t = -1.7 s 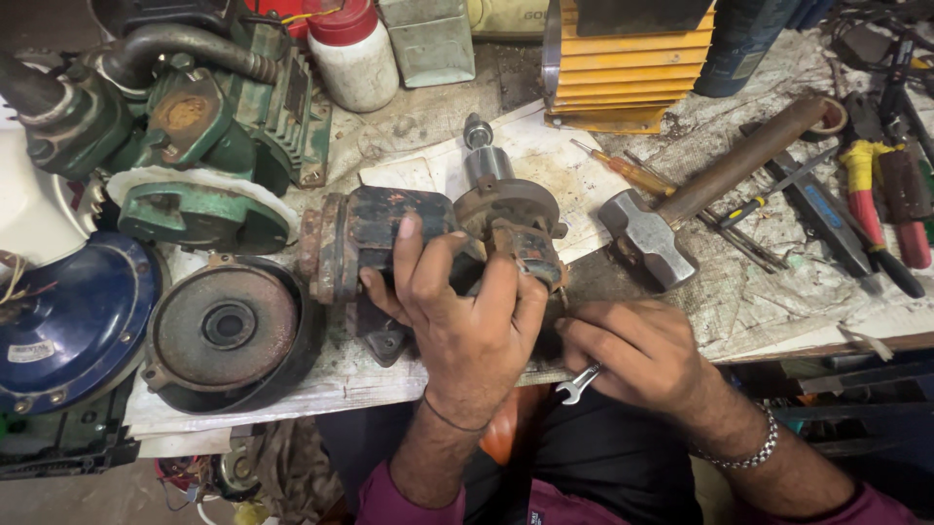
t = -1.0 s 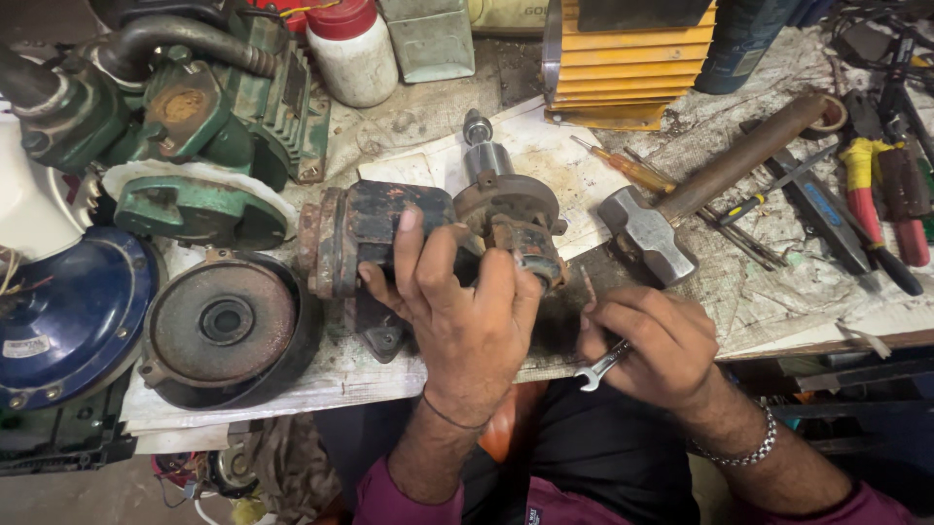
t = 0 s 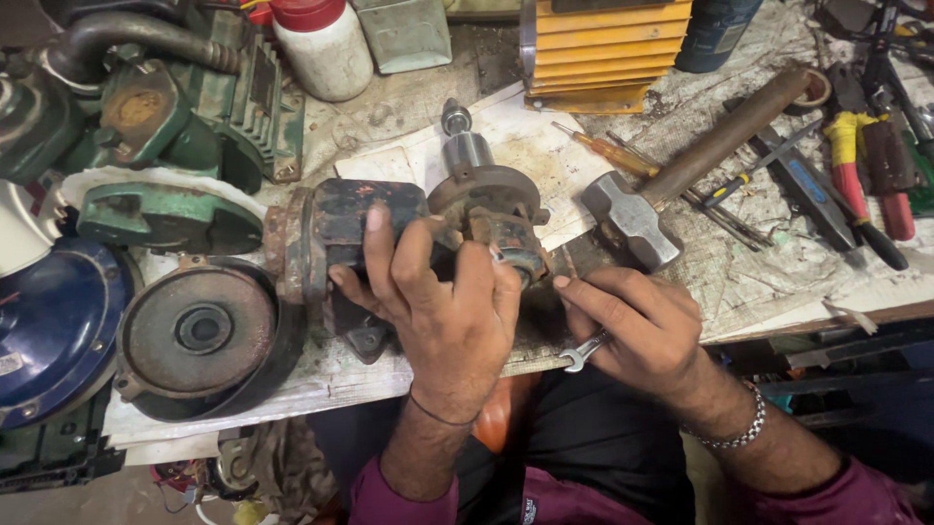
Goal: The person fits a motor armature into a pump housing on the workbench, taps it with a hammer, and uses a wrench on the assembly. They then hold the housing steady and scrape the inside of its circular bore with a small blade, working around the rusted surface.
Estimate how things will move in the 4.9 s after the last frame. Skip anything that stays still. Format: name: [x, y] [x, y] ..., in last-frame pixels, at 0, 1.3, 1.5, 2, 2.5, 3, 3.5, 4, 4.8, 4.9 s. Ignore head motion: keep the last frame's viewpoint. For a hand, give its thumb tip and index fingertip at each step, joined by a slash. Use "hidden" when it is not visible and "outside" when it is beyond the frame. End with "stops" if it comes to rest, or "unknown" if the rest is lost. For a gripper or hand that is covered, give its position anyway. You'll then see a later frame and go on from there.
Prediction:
left hand: [489, 252]/[477, 262] [495, 254]/[478, 254] [494, 250]/[475, 269] [497, 251]/[474, 261] [500, 253]/[478, 259] [494, 249]/[474, 264] [510, 251]/[490, 260] [508, 274]/[504, 228] [509, 260]/[487, 243] [512, 268]/[486, 252]

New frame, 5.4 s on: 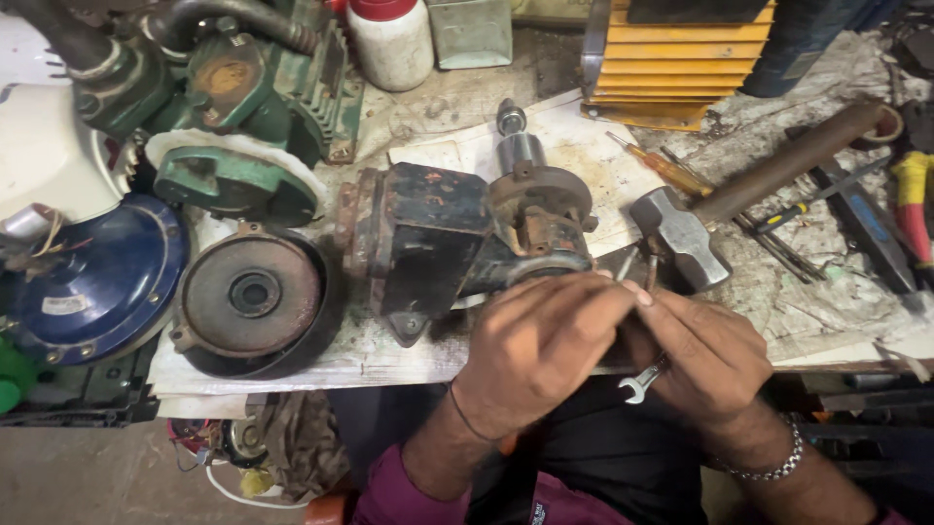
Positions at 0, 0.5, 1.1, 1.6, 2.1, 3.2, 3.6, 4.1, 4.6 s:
dark rusty pump housing: [438, 242] [438, 242] [438, 242] [438, 242] [444, 236] [464, 230] stops
small silver wrench: [647, 379] [656, 378] [868, 241] [780, 267] [545, 346] [519, 339] stops
small metal bolt: [626, 265] [623, 298] hidden hidden hidden hidden hidden hidden hidden
left hand: [613, 315]/[628, 285] [608, 312]/[610, 280] [521, 349]/[473, 340] [469, 275]/[319, 264] [473, 255]/[344, 234] [478, 300]/[385, 188] [475, 300]/[410, 208] [474, 301]/[413, 210] [475, 301]/[427, 228]
right hand: [626, 307]/[639, 286] [617, 315]/[636, 290] [834, 244]/[845, 220] [777, 281]/[781, 234] [560, 348]/[540, 314] [543, 331]/[512, 301] [538, 324]/[514, 302] [538, 331]/[513, 306] [536, 332]/[510, 307]

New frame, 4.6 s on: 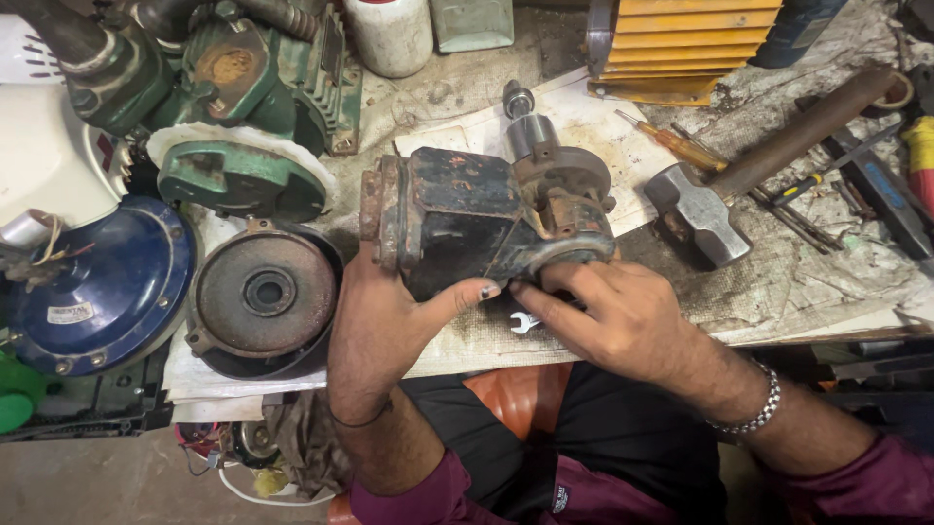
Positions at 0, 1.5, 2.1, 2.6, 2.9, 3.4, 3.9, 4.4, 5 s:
small silver wrench: [531, 321] [528, 330] [537, 330] [533, 342] [539, 343] [540, 346] [542, 349] [683, 336] [875, 195]
left hand: [490, 289]/[436, 216] [490, 288]/[444, 225] [492, 285]/[424, 202] [490, 286]/[432, 215] [492, 287]/[424, 199] [489, 285]/[408, 190] [490, 286]/[419, 202] [482, 284]/[440, 221] [505, 290]/[454, 218]
right hand: [551, 317]/[524, 293] [545, 313]/[524, 296] [550, 310]/[526, 290] [546, 315]/[522, 299] [547, 309]/[523, 292] [553, 317]/[519, 294] [550, 314]/[525, 295] [689, 292]/[696, 286] [860, 209]/[866, 165]

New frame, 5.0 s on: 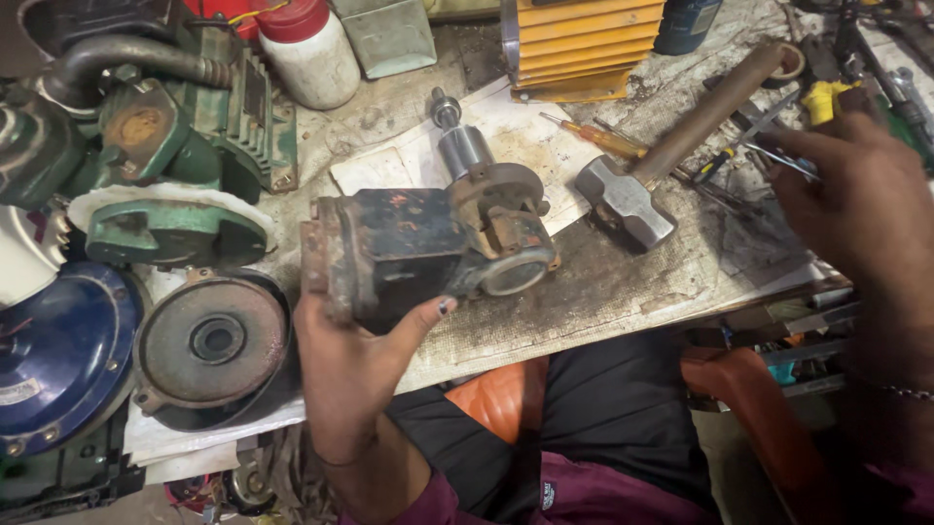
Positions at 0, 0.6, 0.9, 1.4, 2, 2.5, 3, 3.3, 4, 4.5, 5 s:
dark rusty pump housing: [412, 257] [530, 272] [602, 303] [615, 291] [772, 175] [809, 179] [802, 213] [799, 215] [746, 264] [709, 272] [378, 239]
motor armature with flange and impeller: [485, 176] [485, 189] [491, 206] [519, 201] [472, 204] [471, 216] [475, 209] [463, 216] stops
small silver wrench: [785, 160] [594, 126] stops
left hand: [452, 302]/[391, 240] [561, 325]/[472, 261] [623, 384]/[529, 269] [523, 223]/[503, 194] [457, 266]/[477, 183] [520, 303]/[453, 159] [532, 249]/[450, 158] [555, 257]/[488, 173] [697, 415]/[620, 287] [671, 439]/[583, 312] [461, 365]/[329, 335]
right hand: [775, 175]/[772, 135] [622, 316]/[600, 155] [586, 399]/[586, 227] [717, 286]/[603, 170] [866, 126]/[773, 71] [798, 105]/[768, 91] [787, 148]/[765, 123] [785, 151]/[753, 140] [778, 160]/[699, 151] [765, 130]/[654, 166] [548, 276]/[576, 165]

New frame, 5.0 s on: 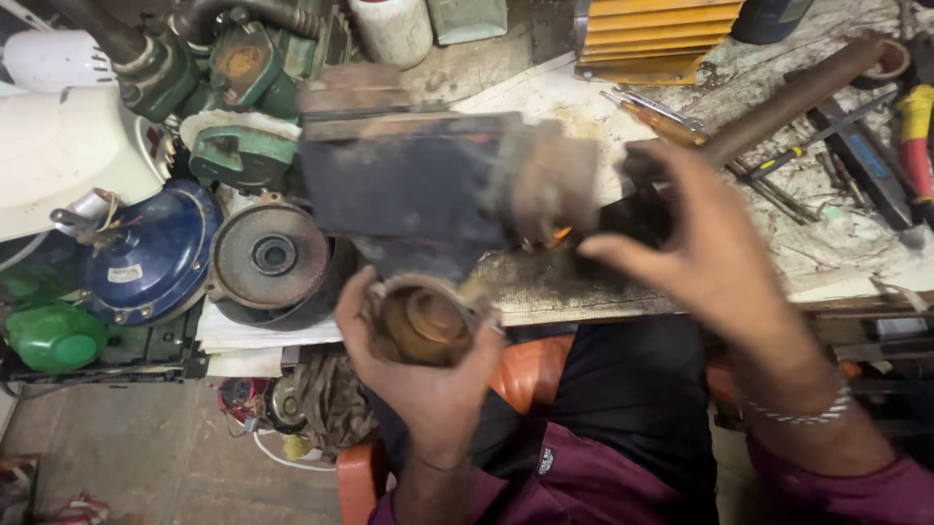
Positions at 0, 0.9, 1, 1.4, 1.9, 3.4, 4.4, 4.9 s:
dark rusty pump housing: [430, 190] [392, 176] [393, 177] [446, 213] [504, 181] [509, 177] [495, 164] [480, 196]
motor armature with flange and impeller: [555, 233] [545, 170] [560, 152] [527, 69] [473, 64] [481, 64] stops
left hand: [488, 318]/[376, 268] [444, 273]/[357, 240] [449, 285]/[364, 246] [479, 321]/[399, 269] [523, 274]/[446, 218] [543, 275]/[445, 216] [581, 281]/[496, 239] [584, 306]/[494, 271]
right hand: [585, 250]/[632, 145] [544, 223]/[596, 133] [562, 206]/[616, 100] [537, 101]/[579, 2] [480, 98]/[487, 18] [582, 119]/[576, 40] [708, 100]/[702, 66] [831, 184]/[807, 154]

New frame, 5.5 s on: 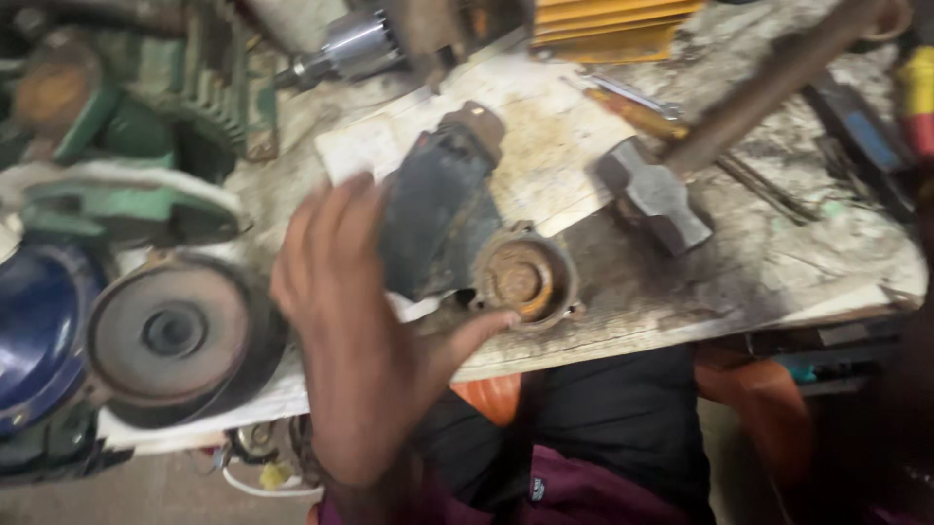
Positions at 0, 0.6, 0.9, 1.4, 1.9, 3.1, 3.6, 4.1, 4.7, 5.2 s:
small blade with black and yellow handle: [720, 233] [635, 313] [602, 332] [569, 340] [590, 329] [554, 323] [537, 319] [584, 273] [581, 271] [540, 269]
left hand: [508, 326]/[371, 194] [507, 343]/[421, 188] [504, 340]/[421, 183] [507, 341]/[421, 183] [505, 332]/[420, 180] [509, 334]/[429, 183] [501, 333]/[424, 185] [549, 325]/[523, 241] [577, 336]/[488, 168] [529, 341]/[473, 176]
right hand: [865, 205]/[879, 179] [667, 333]/[680, 309] [591, 344]/[585, 305] [559, 318]/[539, 294] [571, 303]/[550, 277] [550, 367]/[555, 269] [599, 358]/[576, 320] [636, 314]/[609, 274] [623, 320]/[595, 268] [595, 329]/[562, 272]

